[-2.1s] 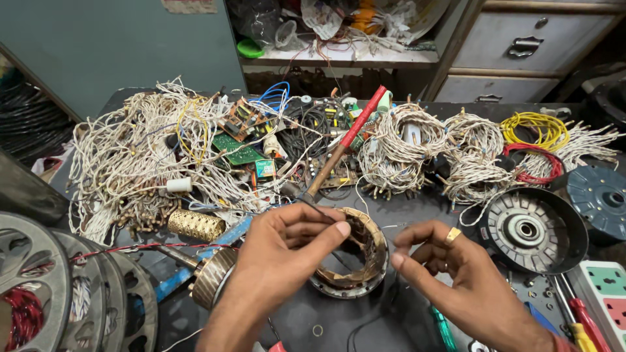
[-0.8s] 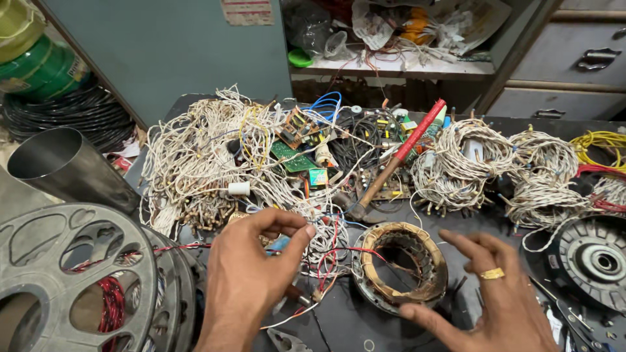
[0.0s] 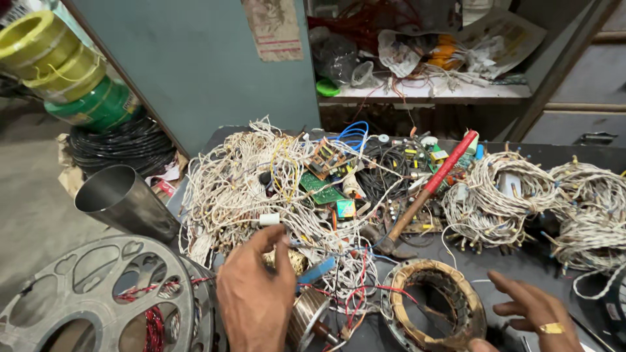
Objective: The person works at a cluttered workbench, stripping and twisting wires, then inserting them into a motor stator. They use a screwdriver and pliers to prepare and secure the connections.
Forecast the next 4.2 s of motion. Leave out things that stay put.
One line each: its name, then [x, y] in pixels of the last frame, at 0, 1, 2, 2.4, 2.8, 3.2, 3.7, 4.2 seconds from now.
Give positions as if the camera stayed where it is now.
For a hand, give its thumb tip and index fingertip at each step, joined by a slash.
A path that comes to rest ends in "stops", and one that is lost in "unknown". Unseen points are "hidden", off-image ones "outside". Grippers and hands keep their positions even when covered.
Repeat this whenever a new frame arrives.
dark blue wire with sleeved end: hidden hidden [481, 256] [471, 266] [469, 278] [478, 296] [561, 273] outside
left hand: [285, 242]/[281, 228] [319, 262]/[318, 242] [500, 265]/[495, 256] [484, 274]/[478, 266] [474, 264]/[466, 265] [459, 237]/[454, 239] [563, 292]/[543, 283] [421, 300]/[397, 297]
right hand: [477, 336]/[497, 274] [488, 321]/[509, 266] [531, 318]/[524, 311] [532, 323]/[520, 315] [490, 351]/outside outside outside/[614, 305] outside

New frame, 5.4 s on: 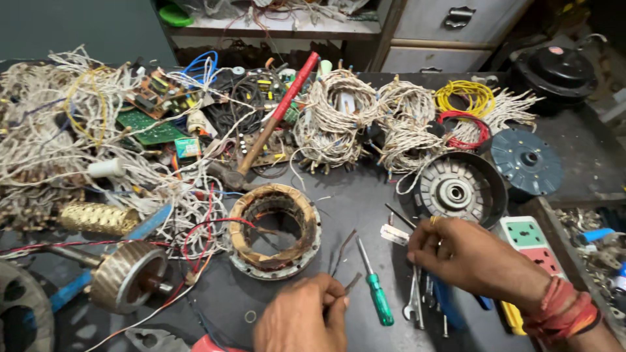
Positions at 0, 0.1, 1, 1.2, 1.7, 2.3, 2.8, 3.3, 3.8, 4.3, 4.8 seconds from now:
dark blue wire with sleeved end: [337, 295] [338, 296] [342, 314] [342, 317] [341, 331] [343, 336] [343, 345] stops
razor blade: [394, 235] [394, 235] [389, 252] hidden hidden hidden [354, 294] [335, 302] [332, 304] stops
left hand: [339, 304]/[335, 295] [340, 306]/[337, 297] [347, 319]/[340, 280] [348, 318]/[342, 279] [347, 321]/[344, 283] [345, 316]/[344, 285] [348, 316]/[339, 284] [344, 318]/[337, 280] stops
right hand: [405, 257]/[411, 251] [404, 250]/[408, 241] [398, 258]/[407, 246] [409, 267]/[414, 257] [385, 295]/[374, 281] [379, 301]/[369, 286] [371, 307]/[363, 288] [357, 309]/[351, 293] [352, 316]/[347, 298] [354, 320]/[348, 297] [354, 325]/[350, 300]

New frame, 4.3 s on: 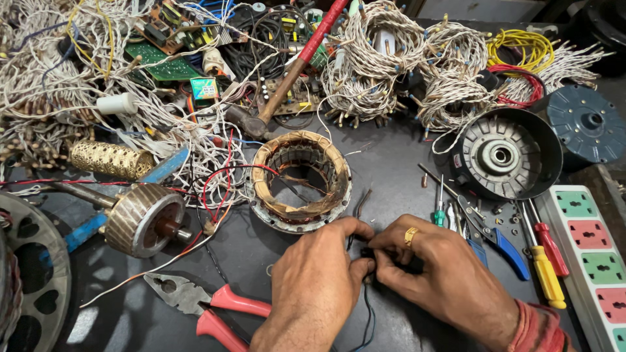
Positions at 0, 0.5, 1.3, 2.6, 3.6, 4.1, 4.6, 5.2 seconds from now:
dark blue wire with sleeved end: [367, 298] [367, 298] [367, 298] [368, 299] [369, 297] [368, 298] [382, 293] hidden
razor blade: [368, 250] [371, 253] [375, 245] [369, 253] [370, 252] [385, 247] [419, 206] [411, 209]
left hand: [369, 267]/[363, 229] [371, 266]/[365, 228] [371, 271]/[365, 232] [370, 268]/[365, 228] [373, 267]/[365, 231] [371, 278]/[365, 236] [381, 267]/[362, 239] [396, 242]/[383, 237]
right hand: [381, 271]/[376, 248] [381, 277]/[378, 252] [390, 259]/[382, 242] [380, 270]/[376, 249] [381, 267]/[381, 254] [397, 261]/[390, 247] [426, 217]/[425, 193] [426, 209]/[425, 188]

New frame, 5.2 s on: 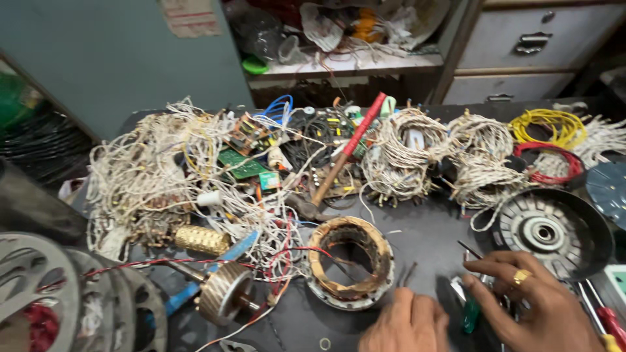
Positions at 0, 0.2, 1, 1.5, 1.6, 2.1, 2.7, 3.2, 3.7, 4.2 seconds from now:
red lead wire with dark tip: [301, 248] [301, 248] [301, 248] [301, 248] [301, 248] [291, 241] [301, 277] [311, 314] stops
small piece of brown insulation sleeve: hidden hidden [227, 205] [209, 200] [207, 201] [194, 199] [181, 197] [176, 202] hidden hidden
left hand: [446, 323]/[432, 317] [443, 288]/[437, 285] [232, 215]/[226, 200] [220, 207]/[204, 196] [214, 208]/[201, 196] [201, 207]/[192, 196] [187, 207]/[182, 199] [181, 212]/[174, 199] [182, 211]/[171, 199] [191, 207]/[183, 200]
right hand: [473, 289]/[469, 268] [471, 283]/[469, 261] [427, 287]/[424, 274] [435, 281]/[431, 267] [419, 278]/[415, 263] [285, 254]/[279, 227] outside/[372, 350] [368, 313]/[361, 298] [289, 232]/[298, 223] [307, 211]/[307, 205]

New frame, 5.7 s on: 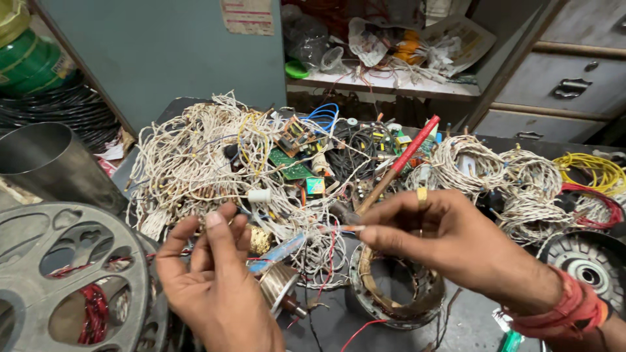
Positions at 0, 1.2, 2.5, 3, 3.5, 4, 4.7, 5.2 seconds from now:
twisted white and orange wire: [337, 229] [437, 217] [518, 261] [501, 239] [525, 237] [543, 247] [544, 296] [507, 304]
small piece of brown insulation sleeve: [202, 223] hidden hidden hidden hidden hidden hidden [397, 268]
left hand: [213, 220]/[196, 220] [413, 272]/[406, 268] [365, 248]/[383, 252] [383, 239]/[366, 197] [374, 231]/[366, 215] [381, 244]/[396, 257] [415, 284]/[414, 282] [384, 279]/[391, 275]
right hand: [371, 237]/[361, 228] [452, 241]/[437, 234] [497, 290]/[489, 278] [487, 298]/[483, 278] [494, 293]/[489, 279] [496, 289]/[490, 275] [482, 296]/[477, 282] [444, 303]/[441, 294]

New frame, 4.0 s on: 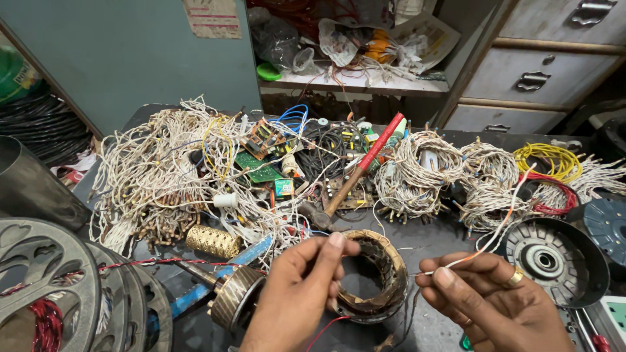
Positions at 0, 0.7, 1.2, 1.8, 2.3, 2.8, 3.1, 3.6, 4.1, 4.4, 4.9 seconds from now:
twisted white and orange wire: [494, 238] [495, 284] [465, 294] [457, 307] [455, 303] [461, 296] [452, 296] [447, 295] [455, 306] stops
left hand: [339, 243]/[356, 255] [371, 280]/[373, 279] [343, 278]/[352, 273] [345, 272]/[353, 268] [346, 275]/[351, 264] [355, 287]/[355, 276] [351, 277]/[349, 270] [350, 271]/[346, 261] [350, 284]/[350, 279] [351, 293]/[351, 275] [356, 293]/[351, 273]
right hand: [453, 281]/[448, 268] [440, 288]/[436, 275] [407, 297]/[405, 288] [380, 315]/[384, 305] [383, 315]/[384, 305] [387, 303]/[384, 292] [383, 299]/[382, 294] [382, 302]/[387, 294] [392, 293]/[397, 290] [394, 291]/[398, 288] [394, 289]/[396, 285]

